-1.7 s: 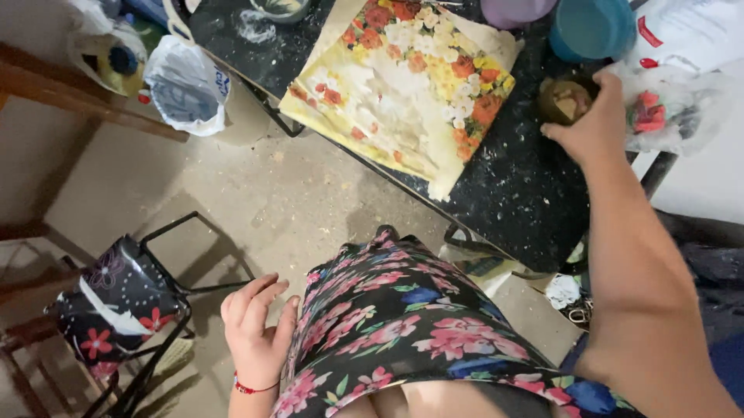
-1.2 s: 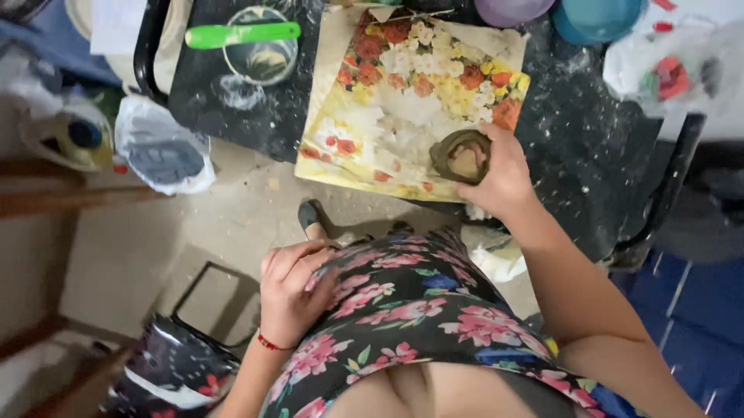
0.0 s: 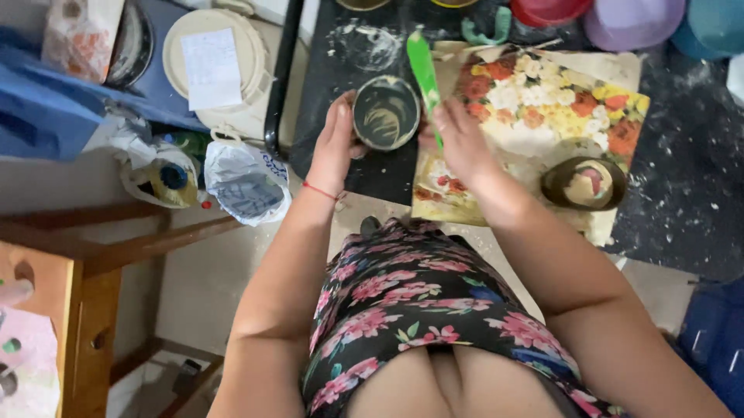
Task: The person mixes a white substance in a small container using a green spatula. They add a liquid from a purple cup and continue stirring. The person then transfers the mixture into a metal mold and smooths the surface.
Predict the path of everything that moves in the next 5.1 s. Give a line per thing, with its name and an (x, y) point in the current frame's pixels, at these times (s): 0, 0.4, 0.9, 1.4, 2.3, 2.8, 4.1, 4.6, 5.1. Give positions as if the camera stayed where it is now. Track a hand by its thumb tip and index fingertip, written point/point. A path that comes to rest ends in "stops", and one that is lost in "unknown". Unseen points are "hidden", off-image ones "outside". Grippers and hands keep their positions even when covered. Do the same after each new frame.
green spatula: (425, 84) (696, 85) (683, 136) outside (633, 224) (533, 207) (392, 158) (443, 154) (469, 153)
small clear mixing container: (386, 114) (400, 136) (395, 138) (436, 141) (457, 139) stops
tall white-rimmed powder jar: (363, 3) (363, 3) (363, 3) (363, 3) (363, 3) outside (334, 143) (341, 144) (342, 141)
floral paper mat: (529, 139) (529, 139) (514, 152) (570, 157) (588, 156) stops
left hand: (343, 104)/(352, 94) (375, 117)/(379, 106) (371, 123)/(378, 112) (408, 122)/(416, 111) (380, 67)/(388, 27) outside (363, 194)/(342, 170) (366, 193)/(352, 168) (355, 187)/(337, 164)
right hand: (425, 108)/(428, 106) (633, 123)/(647, 120) (617, 177)/(637, 172) (690, 190)/(708, 192) (618, 262)/(626, 241) (528, 252)/(541, 245) (421, 145)/(415, 153) (492, 142)/(480, 150) (496, 187)/(490, 176)

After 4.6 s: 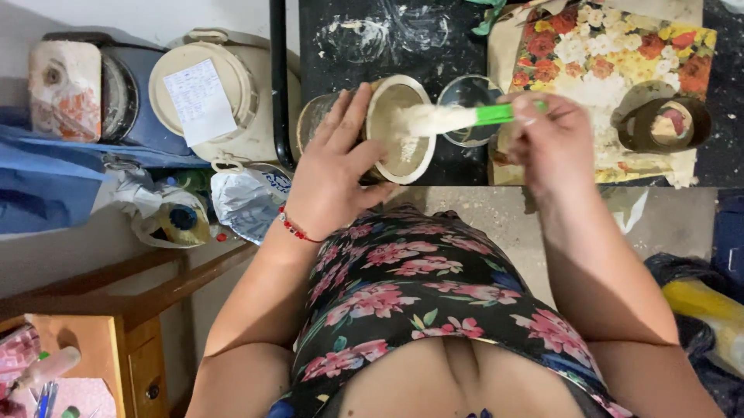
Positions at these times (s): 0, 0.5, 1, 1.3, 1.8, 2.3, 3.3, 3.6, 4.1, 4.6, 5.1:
green spatula: (477, 116) (496, 111) (412, 139) (418, 137) (464, 114) (494, 109) (418, 138) (456, 117) (500, 113) (513, 105) (407, 150)
left hand: (396, 179)/(379, 157) (383, 176)/(364, 155) (397, 189)/(374, 172) (396, 185)/(373, 169) (402, 180)/(386, 153) (386, 173)/(362, 153) (397, 186)/(374, 168) (402, 185)/(380, 163) (386, 182)/(362, 160) (383, 181)/(361, 160) (400, 187)/(380, 167)
right hand: (514, 97)/(502, 108) (522, 143)/(515, 133) (409, 142)/(406, 135) (434, 119)/(425, 126) (498, 95)/(489, 109) (518, 137)/(511, 130) (435, 122)/(433, 128) (489, 99)/(479, 111) (508, 118)/(508, 104) (532, 101)/(521, 98) (405, 152)/(430, 164)

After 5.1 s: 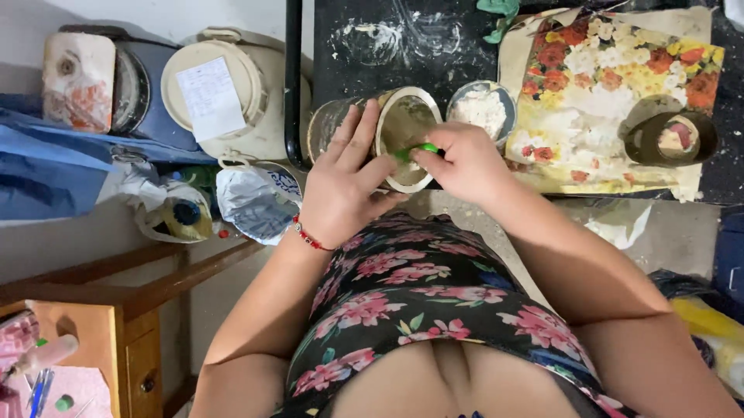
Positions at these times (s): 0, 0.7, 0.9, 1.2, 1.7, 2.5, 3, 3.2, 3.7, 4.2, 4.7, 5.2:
green spatula: (416, 151) (446, 128) (514, 106) (518, 115) (514, 122) (423, 143) (504, 115) (562, 102) (559, 108) (458, 132) (519, 118) (490, 118)
tall white-rimmed powder jar: (381, 139) (381, 136) (380, 130) (377, 128) (378, 130) (388, 132) (385, 133) (382, 133) (379, 132) (382, 133) (372, 131) outside
left hand: (408, 187)/(390, 166) (406, 186)/(390, 165) (402, 181)/(378, 158) (392, 177)/(367, 158) (393, 182)/(370, 162) (399, 185)/(384, 163) (398, 183)/(378, 166) (397, 183)/(373, 165) (394, 184)/(372, 165) (399, 182)/(379, 162) (386, 183)/(362, 166) outside
right hand: (414, 153)/(439, 166) (475, 112)/(465, 123) (559, 93)/(557, 100) (526, 118)/(519, 112) (518, 126)/(516, 121) (411, 135)/(405, 141) (530, 102)/(525, 107) (601, 91)/(590, 91) (599, 96)/(588, 99) (473, 132)/(462, 121) (522, 107)/(514, 118) (508, 120)/(499, 127)

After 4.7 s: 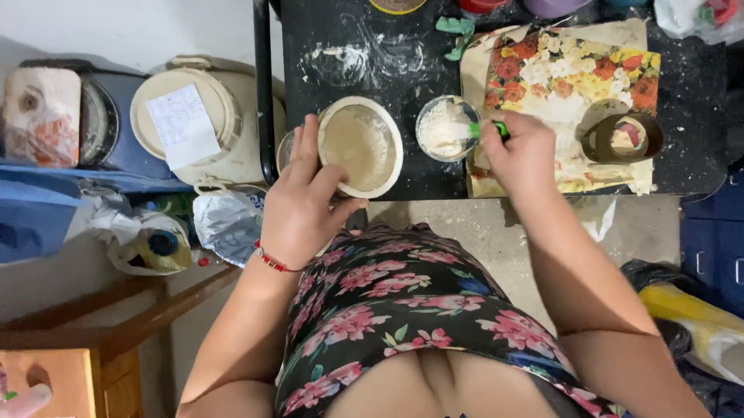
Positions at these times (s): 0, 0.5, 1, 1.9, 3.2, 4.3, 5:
green spatula: (481, 129) (455, 130) stops
small clear mixing container: (448, 128) (448, 128) (448, 128) (431, 124) stops
tall white-rimmed powder jar: (346, 149) outside outside stops
purple cup: (556, 6) (556, 6) (556, 6) (523, 85) (494, 109) outside hidden
left hand: (364, 197)/(339, 182) (317, 23)/(287, 9) (338, 23)/outside (400, 130)/(405, 108) (388, 190)/(390, 150) (368, 181)/(372, 167) (428, 167)/(416, 82)
right hand: (484, 119)/(478, 129) (475, 131)/(467, 137) (526, 64)/(563, 29) (528, 120)/(547, 110) (491, 146)/(500, 135) (549, 1)/(575, 0) (436, 147)/(438, 133)

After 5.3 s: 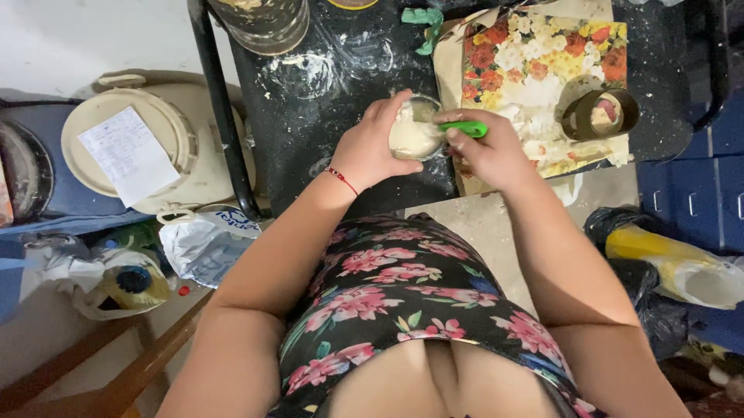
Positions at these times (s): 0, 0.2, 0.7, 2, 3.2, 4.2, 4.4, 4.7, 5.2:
green spatula: (457, 128) (468, 145) (450, 138) (436, 148) (433, 126) (448, 160) stops
purple cup: hidden hidden hidden hidden hidden outside (538, 48) (490, 103) (473, 115)
left hand: (421, 170)/(408, 89) (414, 183)/(404, 103) (417, 179)/(403, 100) (419, 178)/(405, 112) (411, 182)/(399, 111) (381, 214)/(362, 170) (394, 213)/(388, 173) (399, 223)/(398, 190) (389, 234)/(393, 205)
right hand: (451, 130)/(441, 119) (448, 159)/(439, 142) (431, 147)/(425, 136) (418, 158)/(413, 153) (412, 134)/(406, 130) (534, 32)/(558, 20) (526, 97)/(553, 90) (491, 152)/(512, 136) (483, 155)/(497, 142)

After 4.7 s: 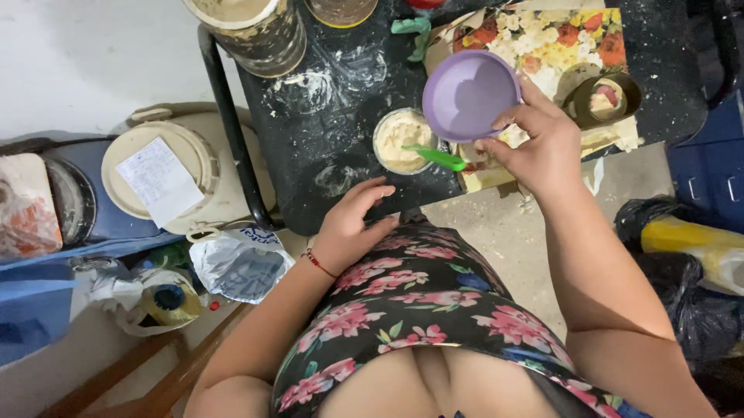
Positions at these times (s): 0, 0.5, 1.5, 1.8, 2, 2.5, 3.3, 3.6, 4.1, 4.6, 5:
green spatula: (437, 157) (437, 157) (437, 157) (437, 157) (437, 157) (437, 157) (435, 161) (451, 136) (455, 117) (417, 130) (378, 145)
small clear mixing container: (406, 140) (406, 140) (406, 140) (406, 140) (406, 140) (406, 140) (408, 139) (407, 141) (408, 141) (396, 156) (399, 169)
purple cup: (471, 96) (457, 108) (474, 85) outside outside outside stops
left hand: (395, 220)/(394, 189) (387, 232)/(390, 204) (384, 221)/(386, 195) (378, 219)/(376, 193) (375, 215)/(370, 191) (388, 188)/(375, 157) (419, 178)/(394, 108) (419, 182)/(392, 110) (408, 185)/(384, 106) (345, 137)/(394, 112) (376, 154)/(397, 125)
right hand: (481, 145)/(499, 127) (474, 148)/(484, 134) (481, 128)/(501, 121) (519, 36)/(534, 38) outside (497, 86)/(501, 74) (423, 166)/(409, 161) (437, 144)/(423, 137) (432, 125)/(439, 111) (414, 142)/(411, 147) (383, 131)/(396, 124)

